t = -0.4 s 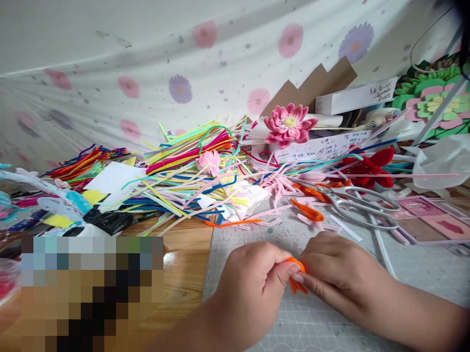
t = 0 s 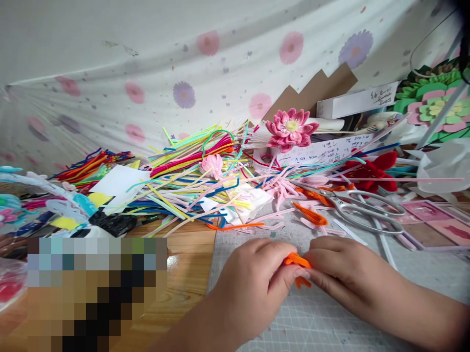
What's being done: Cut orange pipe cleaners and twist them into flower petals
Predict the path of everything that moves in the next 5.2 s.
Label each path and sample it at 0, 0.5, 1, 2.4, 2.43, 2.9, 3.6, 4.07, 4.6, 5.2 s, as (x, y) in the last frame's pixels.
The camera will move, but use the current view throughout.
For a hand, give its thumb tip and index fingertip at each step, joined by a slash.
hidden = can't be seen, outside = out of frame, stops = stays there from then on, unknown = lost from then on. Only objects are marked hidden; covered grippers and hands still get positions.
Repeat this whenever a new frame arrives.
folded orange pipe cleaner bundle: (298, 267) (294, 261) (222, 198) (205, 189) (203, 188) (198, 186) (198, 198) (199, 193) (196, 204) (199, 205)
long orange pipe cleaner: hidden hidden hidden hidden hidden (231, 150) (210, 169) (204, 174) (206, 178) (234, 156)
left hand: (299, 264)/(300, 260) (295, 261)/(292, 279) (219, 199)/(224, 203) (199, 195)/(200, 192) (197, 194)/(197, 191) (197, 190)/(193, 193) (195, 197)/(198, 192) (198, 193)/(198, 190) (196, 195)/(198, 201) (200, 196)/(202, 201)
right hand: (306, 269)/(310, 283) (306, 263)/(304, 272) (236, 165)/(236, 170) (231, 152)/(234, 152) (231, 152)/(234, 151) (230, 149)/(232, 148) (219, 177)/(219, 181) (212, 190)/(210, 198) (212, 194)/(209, 197) (242, 163)/(244, 168)

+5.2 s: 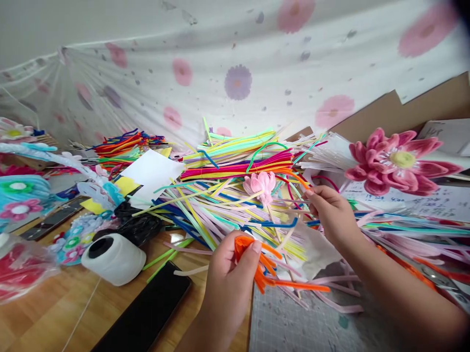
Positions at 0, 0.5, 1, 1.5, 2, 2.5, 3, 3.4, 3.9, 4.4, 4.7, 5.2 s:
folded orange pipe cleaner bundle: (254, 257) (256, 256) (287, 286) outside outside outside (378, 350) outside outside outside outside outside
long orange pipe cleaner: (295, 178) (294, 164) (309, 173) stops
left hand: (257, 242)/(258, 249) (258, 239)/(257, 255) (275, 256)/(277, 271) (361, 350)/outside outside outside (358, 341)/outside (368, 341)/outside outside outside outside outside
right hand: (307, 192)/(306, 198) (306, 170)/(303, 176) (337, 230)/(327, 214) outside outside outside outside outside outside outside outside outside

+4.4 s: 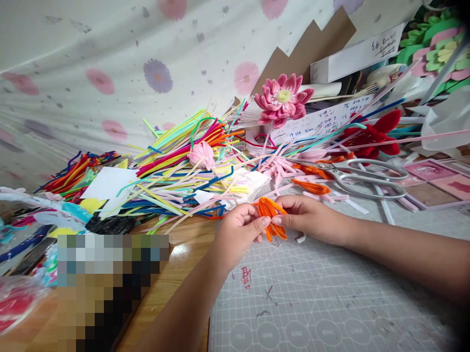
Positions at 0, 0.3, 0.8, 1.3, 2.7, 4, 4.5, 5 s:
folded orange pipe cleaner bundle: (270, 217) (272, 219) (270, 221) (271, 223) (266, 215) (265, 218) (260, 207) (257, 205)
left hand: (270, 218)/(263, 223) (270, 219)/(269, 221) (271, 219)/(268, 223) (274, 223)/(271, 220) (267, 214)/(266, 224) (273, 214)/(271, 217) (261, 207)/(261, 207) (252, 200)/(249, 205)
right hand: (270, 222)/(275, 225) (269, 219)/(276, 226) (269, 221)/(274, 226) (270, 224)/(273, 222) (274, 217)/(271, 224) (274, 225)/(276, 233) (276, 215)/(276, 223) (268, 212)/(277, 222)

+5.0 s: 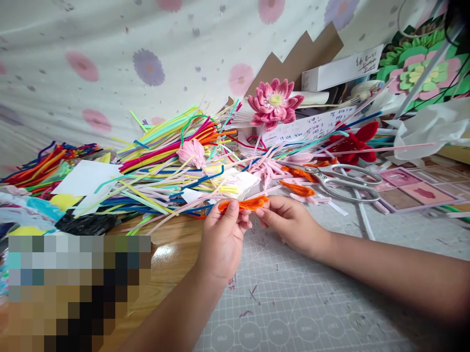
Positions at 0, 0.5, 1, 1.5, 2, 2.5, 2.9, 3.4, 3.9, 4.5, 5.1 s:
folded orange pipe cleaner bundle: (245, 205) (252, 231) (259, 253) (258, 236) (244, 209) (245, 223) (253, 228) (249, 213) (244, 210) (250, 215) (233, 217)
left hand: (240, 200)/(237, 205) (249, 222)/(243, 232) (249, 249)/(248, 260) (256, 230)/(252, 240) (240, 202)/(237, 217) (242, 213)/(238, 224) (246, 218)/(243, 225) (244, 203)/(245, 210) (240, 199)/(240, 203) (264, 238)/(258, 202) (250, 210)/(237, 214)
right hand: (255, 212)/(264, 222) (266, 233)/(261, 233) (269, 254)/(267, 262) (267, 240)/(267, 244) (257, 215)/(265, 226) (268, 209)/(271, 217) (266, 230)/(266, 238) (274, 220)/(281, 232) (266, 212)/(273, 223) (261, 223)/(263, 231) (252, 226)/(262, 232)

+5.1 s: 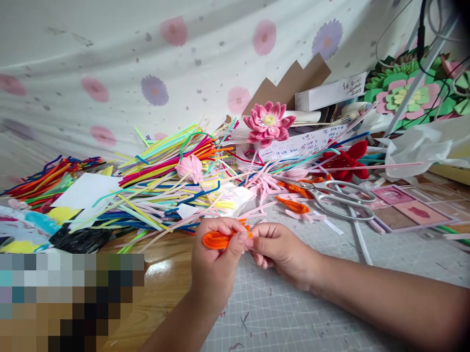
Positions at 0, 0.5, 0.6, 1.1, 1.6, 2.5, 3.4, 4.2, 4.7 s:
folded orange pipe cleaner bundle: (225, 238) (226, 231) (226, 232) (231, 236) (234, 240) (233, 257) (231, 237) (241, 297) (238, 230)
left hand: (241, 231)/(228, 235) (236, 221)/(234, 231) (234, 221)/(232, 233) (237, 229)/(232, 243) (250, 237)/(237, 245) (239, 250)/(228, 262) (241, 224)/(239, 241) (257, 306)/(254, 317) (246, 231)/(247, 244)
right hand: (243, 247)/(254, 253) (253, 242)/(252, 251) (254, 241)/(251, 250) (257, 246)/(256, 253) (255, 261)/(254, 264) (259, 255)/(256, 266) (253, 243)/(249, 245) (260, 303)/(268, 299) (258, 246)/(257, 254)

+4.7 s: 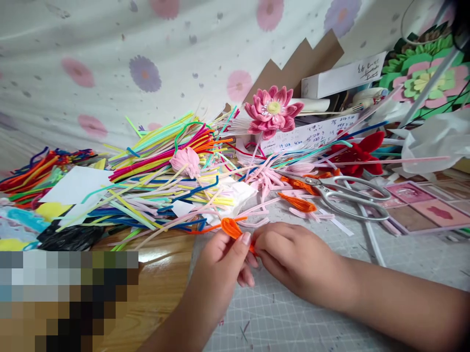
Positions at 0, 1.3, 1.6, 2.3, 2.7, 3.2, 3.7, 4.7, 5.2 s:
folded orange pipe cleaner bundle: (237, 233) (242, 260) (237, 239) (248, 248) (256, 260) (258, 270) (258, 264) (262, 239) (258, 240)
left hand: (247, 233)/(247, 248) (252, 262)/(248, 270) (247, 239)/(242, 248) (256, 249)/(257, 255) (259, 255)/(258, 277) (254, 255)/(253, 263) (251, 251)/(249, 255) (261, 253)/(258, 261) (250, 258)/(253, 266)
right hand: (260, 251)/(259, 260) (245, 273)/(260, 273) (246, 264)/(248, 271) (247, 275)/(259, 274) (255, 249)/(261, 254) (262, 260)/(261, 264) (250, 259)/(258, 254) (256, 247)/(259, 243) (260, 246)/(264, 252)

